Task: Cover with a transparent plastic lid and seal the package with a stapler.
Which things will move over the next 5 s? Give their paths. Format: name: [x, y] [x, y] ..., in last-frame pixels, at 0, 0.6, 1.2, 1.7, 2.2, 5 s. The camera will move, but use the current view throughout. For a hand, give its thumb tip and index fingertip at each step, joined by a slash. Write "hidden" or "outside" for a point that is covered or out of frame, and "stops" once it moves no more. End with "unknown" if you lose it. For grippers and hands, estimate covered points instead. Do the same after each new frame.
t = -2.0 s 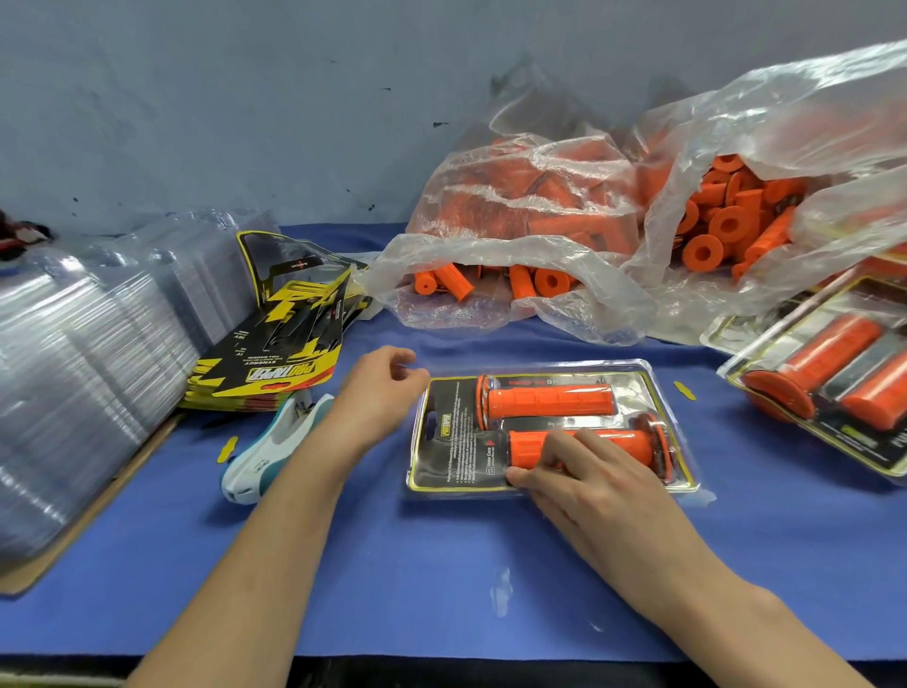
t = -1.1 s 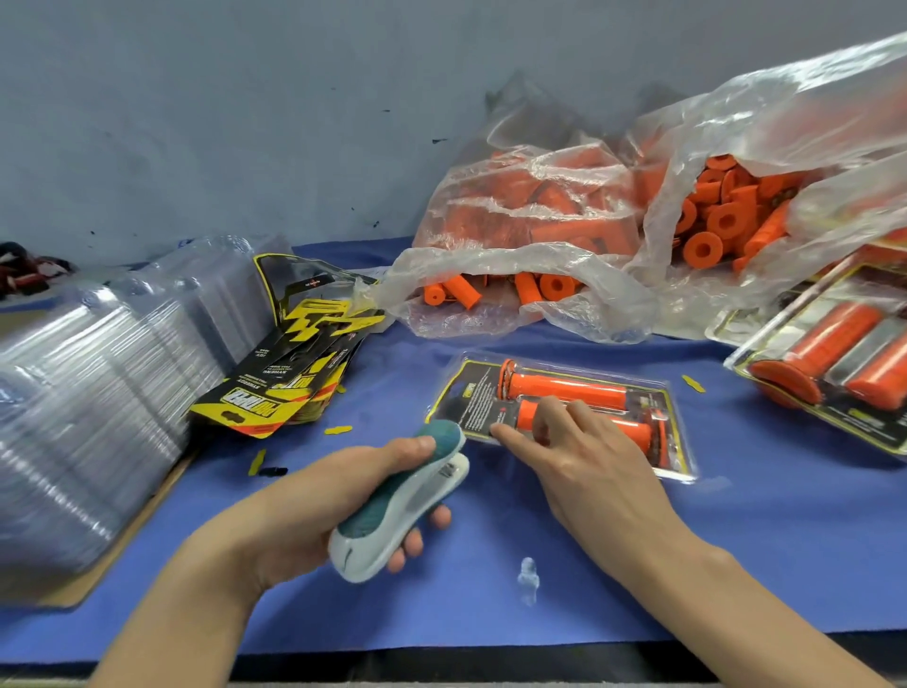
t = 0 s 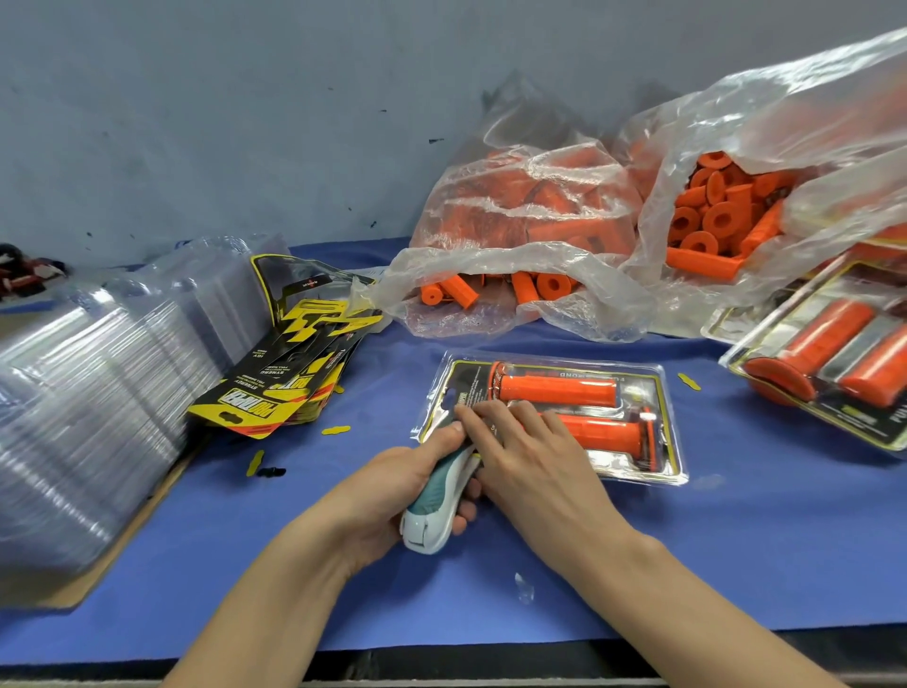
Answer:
blister pack of orange grips: [556, 418] [555, 414] [555, 389] [537, 415] [543, 460] outside
teal and white stapler: [442, 485] [382, 488] [311, 448] stops
left hand: [469, 422]/[485, 477] [428, 434]/[416, 492] [393, 354]/[376, 345] [439, 326]/[481, 362] [434, 318]/[467, 341] outside
right hand: [491, 461]/[469, 408] [501, 454]/[476, 410] [496, 350]/[505, 367] [574, 299]/[547, 328] [560, 331]/[529, 351] outside

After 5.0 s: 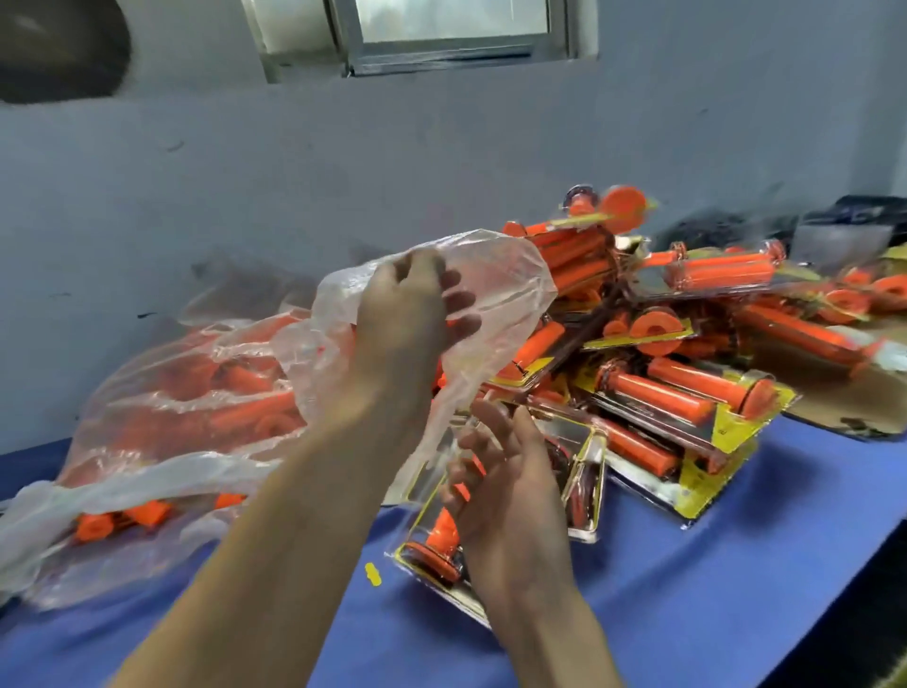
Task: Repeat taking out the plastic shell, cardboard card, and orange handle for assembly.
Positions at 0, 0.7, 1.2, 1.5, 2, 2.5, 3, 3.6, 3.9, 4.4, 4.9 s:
left hand: [432, 251]/[444, 251] outside unknown
right hand: [504, 404]/[469, 404] outside unknown

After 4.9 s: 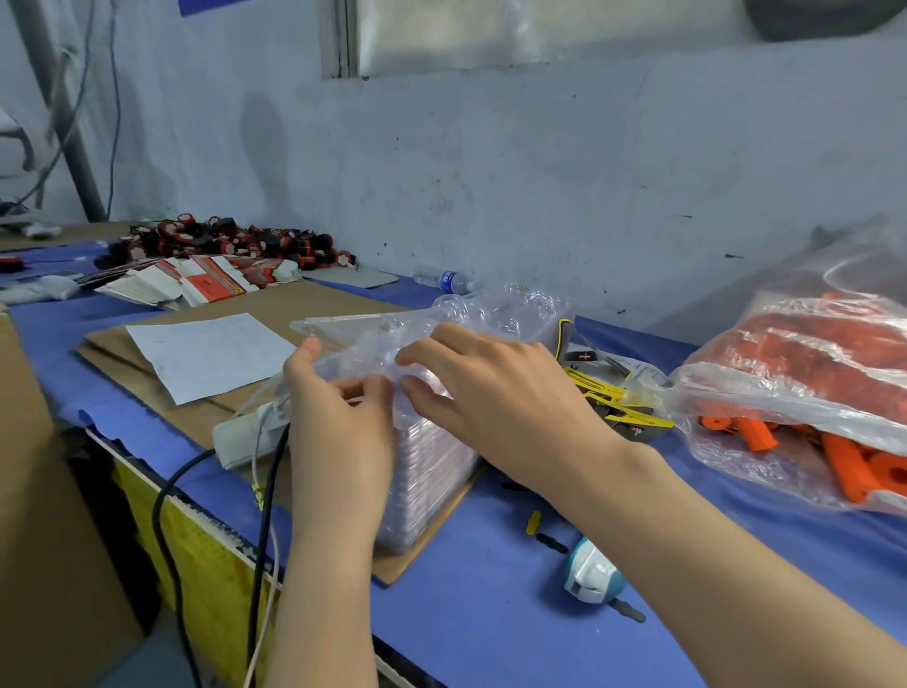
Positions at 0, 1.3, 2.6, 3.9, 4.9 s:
clear plastic clamshell: [411, 333] [546, 178] outside outside outside
left hand: [375, 366]/[307, 329] [339, 220]/[358, 234] [752, 546]/[727, 540] [591, 450]/[576, 459] [637, 410]/[621, 426]
right hand: [406, 367]/[403, 357] [803, 217]/[803, 263] outside outside/[896, 568] [630, 470]/[628, 425]

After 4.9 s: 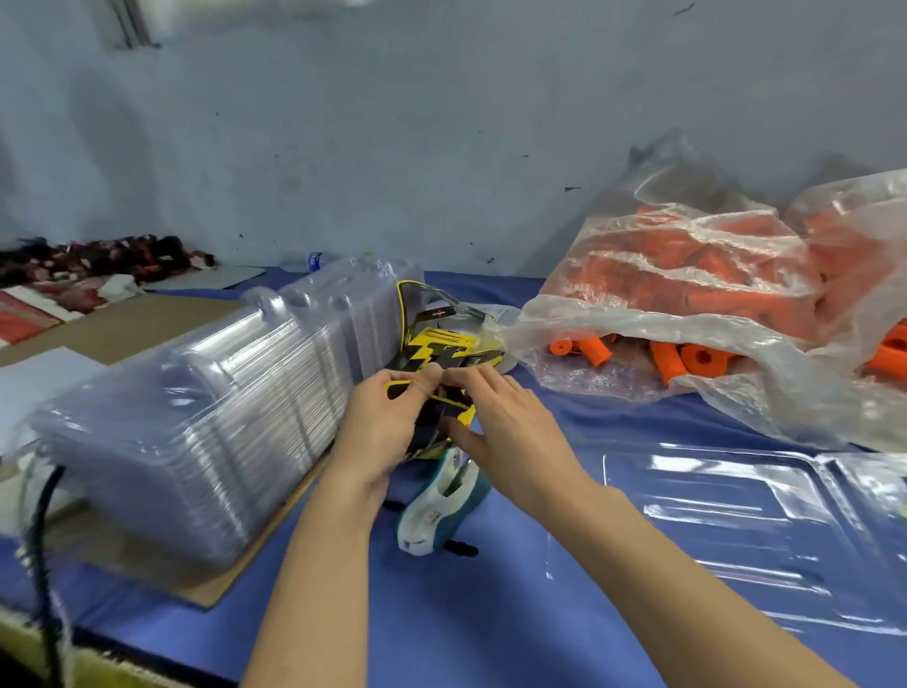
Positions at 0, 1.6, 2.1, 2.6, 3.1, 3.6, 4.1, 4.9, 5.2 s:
clear plastic clamshell: [808, 532] [808, 532] [808, 532] [808, 532] [808, 532] [808, 532] outside [895, 556] [896, 559]
black card with yellow border: [425, 397] hidden hidden [437, 297] [633, 439] [648, 509] [679, 523] [661, 513] [674, 520]
yellow and black ProTaper card: hidden [461, 366] [444, 379] [420, 400] stops
right hand: [444, 420]/[439, 376] [516, 408]/[514, 407] [494, 400]/[498, 406] [602, 297]/[558, 303] [777, 405]/[762, 423] [902, 442]/[863, 418] [853, 459]/[828, 448] [824, 481]/[795, 469] [823, 480]/[791, 473]

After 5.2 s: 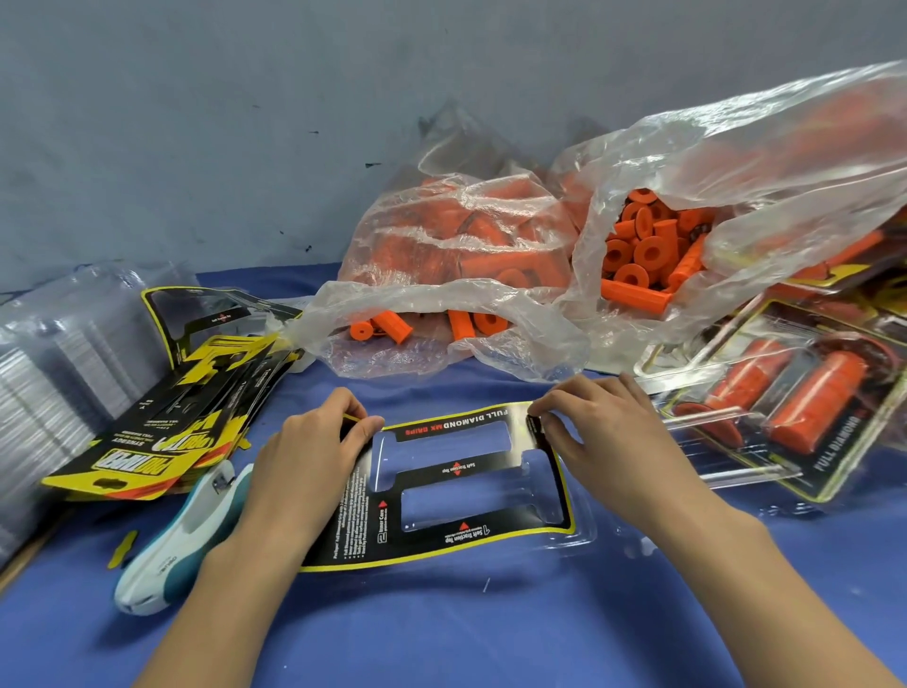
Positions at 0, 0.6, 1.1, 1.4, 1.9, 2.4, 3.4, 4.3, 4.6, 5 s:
black card with yellow border: [437, 482] [452, 486] [449, 484] [454, 483] [456, 482] [461, 482] [461, 483] [450, 485] stops
left hand: [377, 415]/[358, 428] [385, 418]/[362, 432] [323, 421]/[313, 414] [334, 449]/[341, 449] [339, 454]/[346, 442] [336, 530]/[324, 481] [334, 527]/[329, 468] [567, 573]/[578, 533] [570, 568]/[575, 530] [575, 547]/[575, 512]
right hand: [546, 413]/[531, 412] [542, 417]/[529, 410] [545, 418]/[535, 416] [547, 419]/[539, 421] [547, 418]/[539, 421] [548, 416]/[538, 414] [549, 416]/[540, 420] [545, 416]/[537, 415] [546, 411]/[537, 410] [568, 396]/[545, 376]

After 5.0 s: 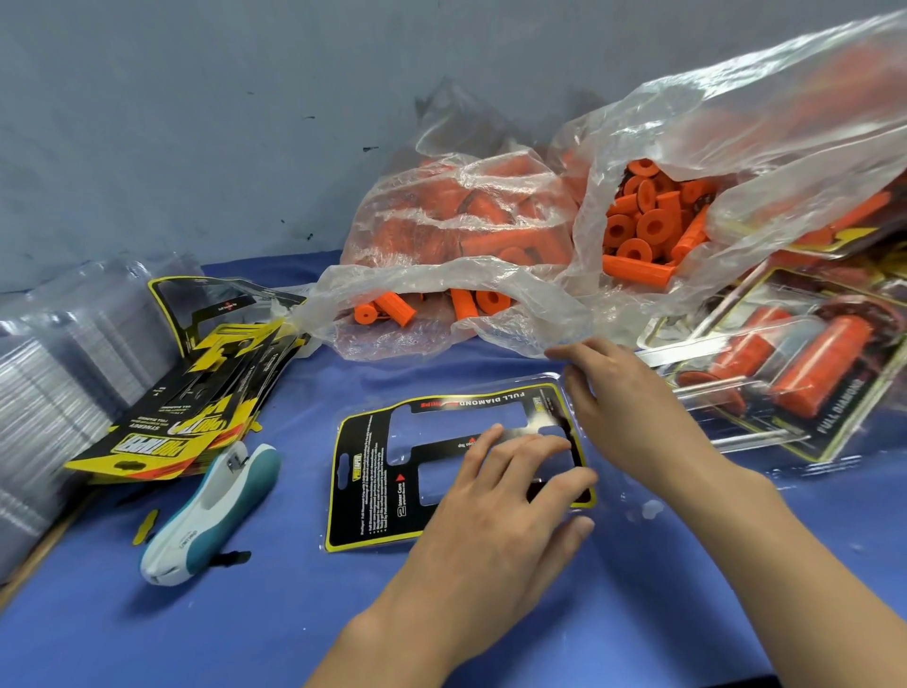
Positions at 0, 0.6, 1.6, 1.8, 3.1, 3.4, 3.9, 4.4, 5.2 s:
orange handlebar grip: hidden [403, 305] [408, 316] [447, 278] [429, 330] [412, 318] [435, 369] [454, 414] [463, 427]
left hand: [578, 510]/[578, 478] [423, 351]/[427, 337] [399, 306]/[403, 283] [467, 270]/[442, 259] [390, 362]/[379, 335] [340, 323]/[333, 338] [363, 355]/[366, 390] [391, 383]/[384, 425] [403, 402]/[396, 442]
right hand: [570, 368]/[547, 350] [570, 312]/[549, 294] [528, 278]/[507, 261] [526, 268]/[510, 234] [470, 361]/[437, 318] [486, 308]/[465, 285] [545, 324]/[531, 306] [537, 380]/[528, 357] [538, 378]/[523, 359]

